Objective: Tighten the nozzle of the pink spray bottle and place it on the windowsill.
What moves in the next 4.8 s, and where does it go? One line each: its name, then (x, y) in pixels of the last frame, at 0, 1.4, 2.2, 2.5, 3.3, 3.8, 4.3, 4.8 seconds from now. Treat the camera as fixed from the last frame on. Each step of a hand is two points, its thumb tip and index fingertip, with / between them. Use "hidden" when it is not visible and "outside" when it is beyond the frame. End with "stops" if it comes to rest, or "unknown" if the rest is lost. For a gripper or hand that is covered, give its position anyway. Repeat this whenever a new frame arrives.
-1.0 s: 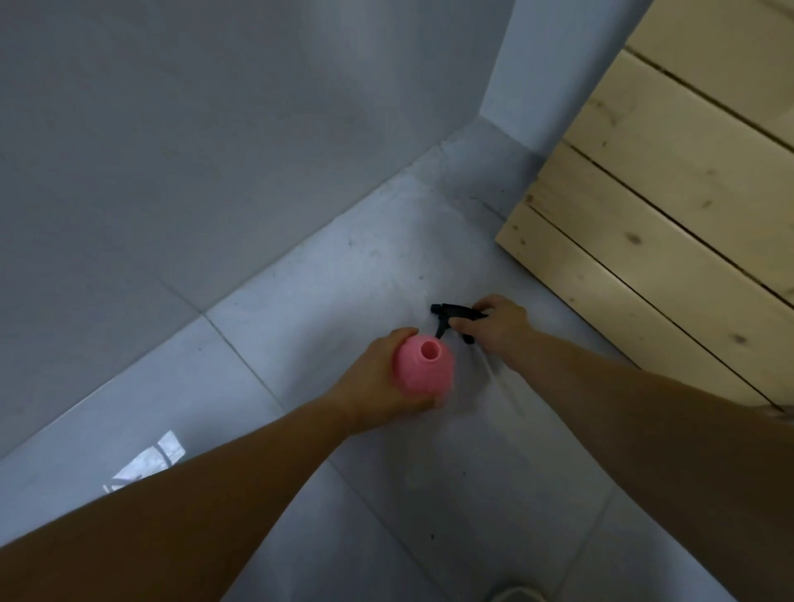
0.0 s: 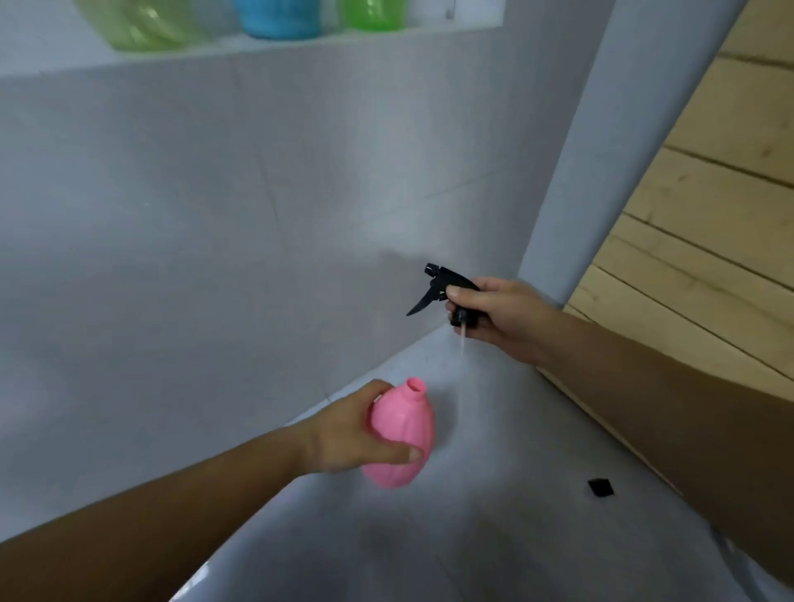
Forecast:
pink spray bottle body: (399, 434) (327, 449) (338, 417) (359, 407) (349, 410) (342, 408) (335, 416) (340, 402)
black trigger spray nozzle: (450, 288) (365, 272) (363, 258) (372, 253) (364, 258) (353, 253) (343, 254) (345, 250)
left hand: (415, 456)/(405, 398) (349, 445)/(358, 379) (380, 407)/(354, 361) (375, 452)/(365, 375) (340, 400)/(372, 387) (346, 399)/(366, 383) (359, 408)/(379, 391) (364, 381)/(351, 352)
right hand: (446, 292)/(446, 293) (356, 333)/(337, 299) (357, 299)/(351, 291) (369, 288)/(362, 281) (360, 289)/(353, 291) (352, 286)/(343, 289) (351, 284)/(337, 292) (354, 284)/(340, 281)

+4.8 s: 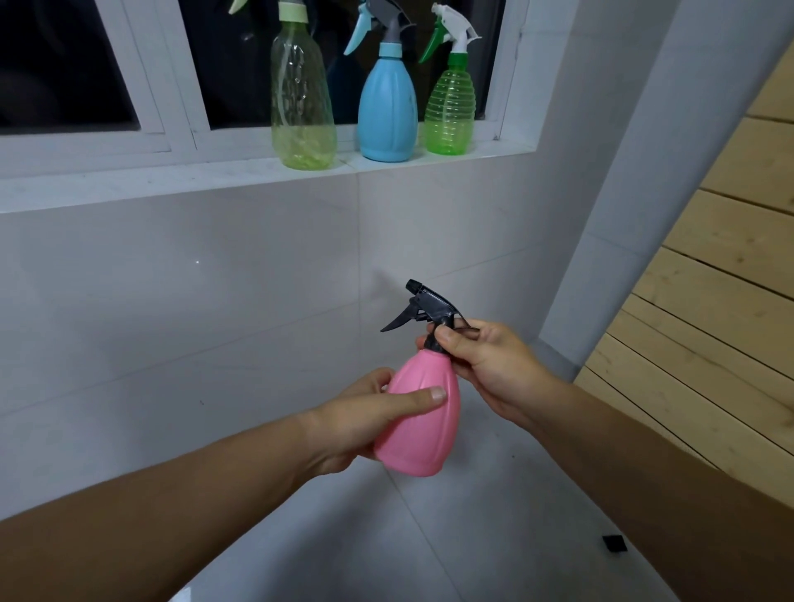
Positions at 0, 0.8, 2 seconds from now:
pink spray bottle body: (419, 413) (365, 277) (185, 113)
black trigger spray nozzle: (432, 309) (354, 142) outside
left hand: (444, 396)/(422, 381) (371, 265)/(360, 246) (190, 95)/(177, 96)
right hand: (436, 332)/(426, 330) (383, 248)/(374, 223) (199, 102)/(203, 72)

